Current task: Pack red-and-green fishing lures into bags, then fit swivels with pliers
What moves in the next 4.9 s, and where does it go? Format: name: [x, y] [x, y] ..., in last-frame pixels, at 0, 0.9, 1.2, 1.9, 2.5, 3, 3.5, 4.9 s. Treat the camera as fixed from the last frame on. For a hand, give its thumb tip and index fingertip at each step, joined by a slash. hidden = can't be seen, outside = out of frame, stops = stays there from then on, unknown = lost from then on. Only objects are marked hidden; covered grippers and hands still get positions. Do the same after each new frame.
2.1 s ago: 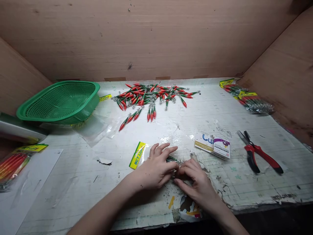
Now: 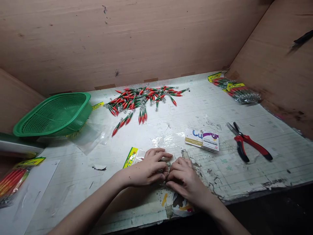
left hand: [164, 175]/[165, 178] [163, 173]/[158, 154] [161, 170]/[160, 156] [161, 168]/[162, 157] [161, 174]/[155, 155] [157, 174]/[157, 155] [157, 177]/[161, 158] [161, 178]/[165, 159]
right hand: [167, 180]/[169, 184] [170, 169]/[170, 169] [170, 170]/[170, 172] [169, 171]/[167, 174] [168, 170]/[167, 171] [166, 175]/[167, 176] stops

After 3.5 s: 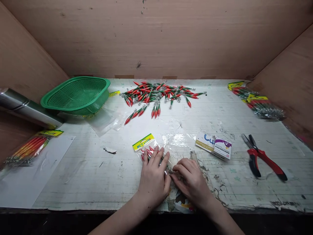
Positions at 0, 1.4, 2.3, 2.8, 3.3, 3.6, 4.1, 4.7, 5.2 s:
left hand: [164, 171]/[170, 154] [168, 172]/[174, 156] [162, 167]/[168, 166] [161, 167]/[165, 152] [164, 163]/[168, 163] [166, 165]/[171, 170] [168, 175]/[172, 168] [154, 175]/[159, 155] [162, 171]/[165, 157]

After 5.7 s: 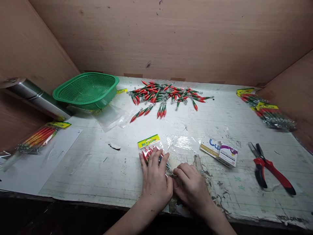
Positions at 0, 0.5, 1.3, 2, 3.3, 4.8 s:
clear bag of lures with yellow header: [155, 157] [155, 157] [154, 156] [153, 156] [153, 157] [159, 138]
left hand: [164, 175]/[169, 156] [163, 175]/[169, 156] [167, 174]/[172, 177] [164, 170]/[171, 170] [168, 165]/[170, 170] [168, 150]/[170, 151]
right hand: [175, 175]/[173, 178] [175, 175]/[174, 178] [176, 176]/[174, 181] [175, 174]/[173, 176] [177, 169]/[174, 171] [176, 152]/[174, 156]

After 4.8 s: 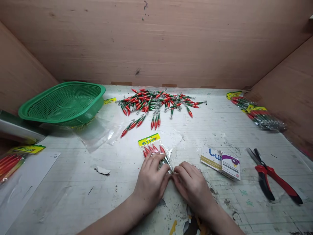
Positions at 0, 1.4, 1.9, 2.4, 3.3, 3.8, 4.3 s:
clear bag of lures with yellow header: [155, 155] [154, 155] [153, 155] [154, 155] [151, 154] [150, 154] [148, 160]
left hand: [166, 170]/[169, 171] [164, 172]/[167, 154] [163, 171]/[169, 169] [163, 174]/[168, 159] [159, 170]/[162, 155] [149, 183]/[160, 176] [151, 199]/[152, 198]
right hand: [177, 172]/[174, 176] [174, 173]/[173, 176] [175, 172]/[173, 176] [174, 170]/[172, 175] [168, 167]/[171, 173] [166, 166]/[167, 173] [154, 195]/[156, 197]

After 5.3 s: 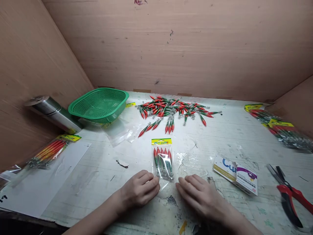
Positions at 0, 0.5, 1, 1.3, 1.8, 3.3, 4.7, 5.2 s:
clear bag of lures with yellow header: [163, 161] [164, 159] [163, 159] [163, 159] [165, 164] [181, 159] [304, 126] [288, 126]
left hand: [157, 185]/[159, 189] [155, 177]/[156, 184] [156, 170]/[156, 178] [156, 167]/[154, 176] [154, 184]/[157, 193] [175, 156]/[173, 154] unknown
right hand: [185, 192]/[175, 189] [181, 185]/[174, 189] [178, 169]/[177, 176] [177, 167]/[177, 175] [180, 183]/[180, 191] [181, 159]/[182, 158] [304, 117]/[308, 115] [278, 129]/[284, 124]

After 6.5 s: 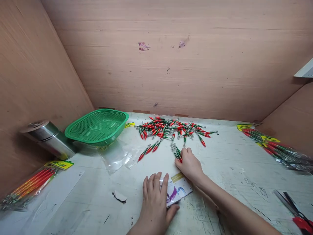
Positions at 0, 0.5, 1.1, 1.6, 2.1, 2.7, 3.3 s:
white and purple folded card holder: [175, 189] [173, 190] [176, 197] [176, 197] [177, 199] stops
small bunch of red-and-green lures: [178, 153] [186, 154] [185, 201] [183, 203] [185, 211] [184, 208] [184, 209]
left hand: [172, 205]/[168, 175] [168, 205]/[168, 174] [170, 213]/[175, 181] [175, 217]/[174, 184] [174, 219]/[175, 186] stops
right hand: [177, 158]/[180, 155] [187, 157]/[190, 155] [193, 210]/[187, 202] [190, 208]/[189, 215] [187, 193]/[187, 200] [192, 208]/[190, 210] [187, 196]/[184, 201]

